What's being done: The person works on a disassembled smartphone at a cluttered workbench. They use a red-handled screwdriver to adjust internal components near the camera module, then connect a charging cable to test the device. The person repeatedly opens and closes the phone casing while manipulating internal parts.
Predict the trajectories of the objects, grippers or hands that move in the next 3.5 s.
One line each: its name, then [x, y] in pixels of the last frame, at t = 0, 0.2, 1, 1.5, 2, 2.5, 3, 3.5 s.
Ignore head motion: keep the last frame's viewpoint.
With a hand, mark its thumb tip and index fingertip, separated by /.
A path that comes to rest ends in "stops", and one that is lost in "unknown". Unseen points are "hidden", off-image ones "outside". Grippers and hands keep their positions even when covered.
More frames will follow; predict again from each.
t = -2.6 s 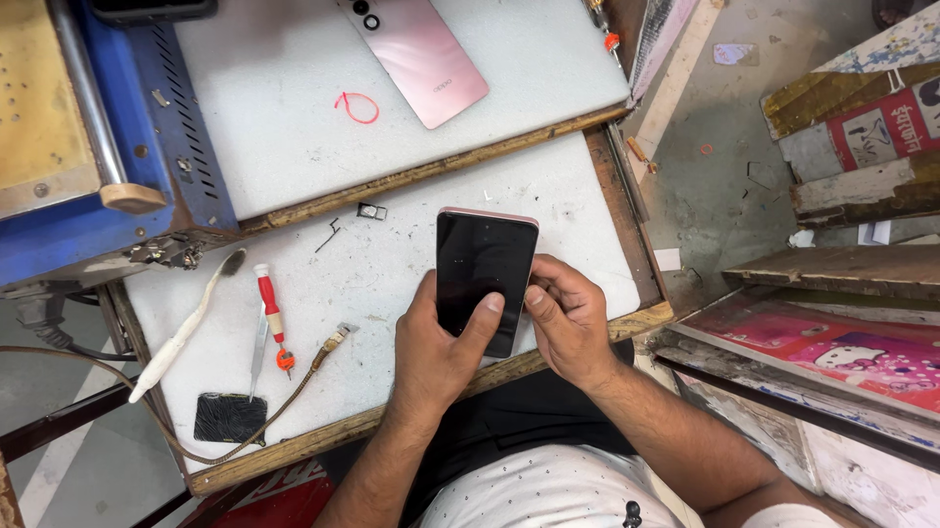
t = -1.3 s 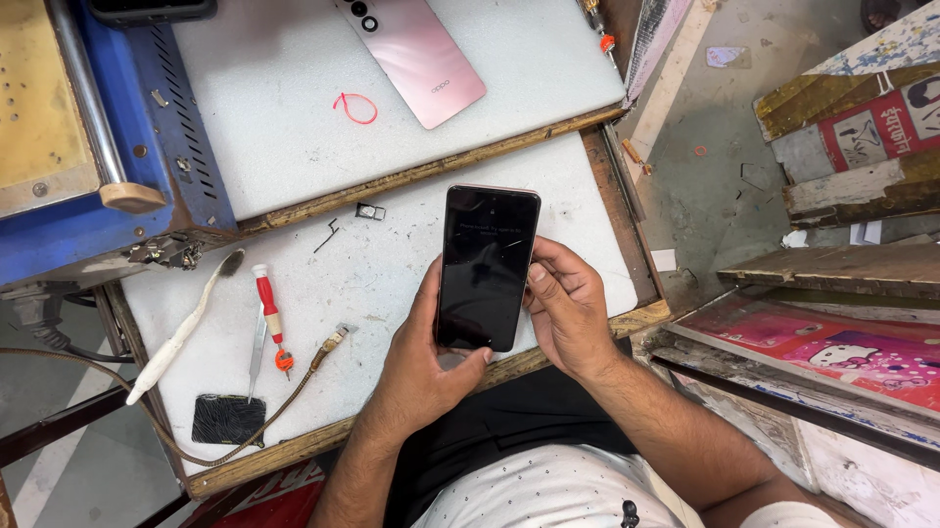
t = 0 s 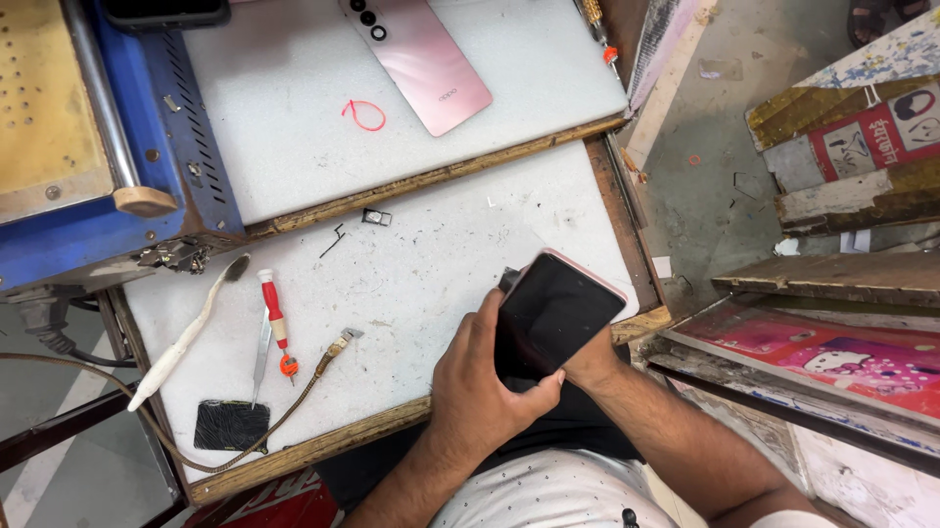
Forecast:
pink-edged smartphone with exposed back: [555, 317] [545, 311] [467, 329] [489, 340] [485, 355] [484, 346] [488, 354] [480, 351]
left hand: [554, 375]/[496, 284] [550, 372]/[487, 281] [413, 366]/[511, 323] [427, 364]/[525, 344] [455, 398]/[511, 343] [476, 416]/[459, 306] [481, 396]/[465, 331] [508, 400]/[491, 378]
right hand: [527, 320]/[526, 293] [520, 313]/[526, 291] [523, 296]/[528, 205] [508, 315]/[490, 265] [526, 337]/[513, 298] [528, 352]/[531, 346] [526, 369]/[533, 360] [524, 376]/[532, 366]

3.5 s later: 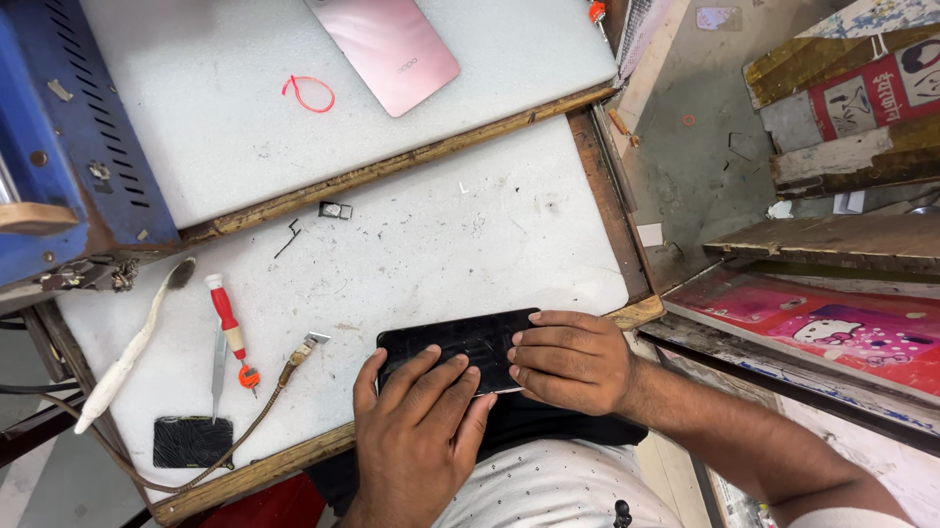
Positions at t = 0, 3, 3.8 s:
pink-edged smartphone with exposed back: [460, 353] [423, 287] [505, 301]
left hand: [491, 405]/[473, 382] [469, 330]/[398, 274] [561, 352]/[458, 267]
right hand: [508, 380]/[517, 369] [507, 346]/[481, 310] [554, 309]/[532, 290]

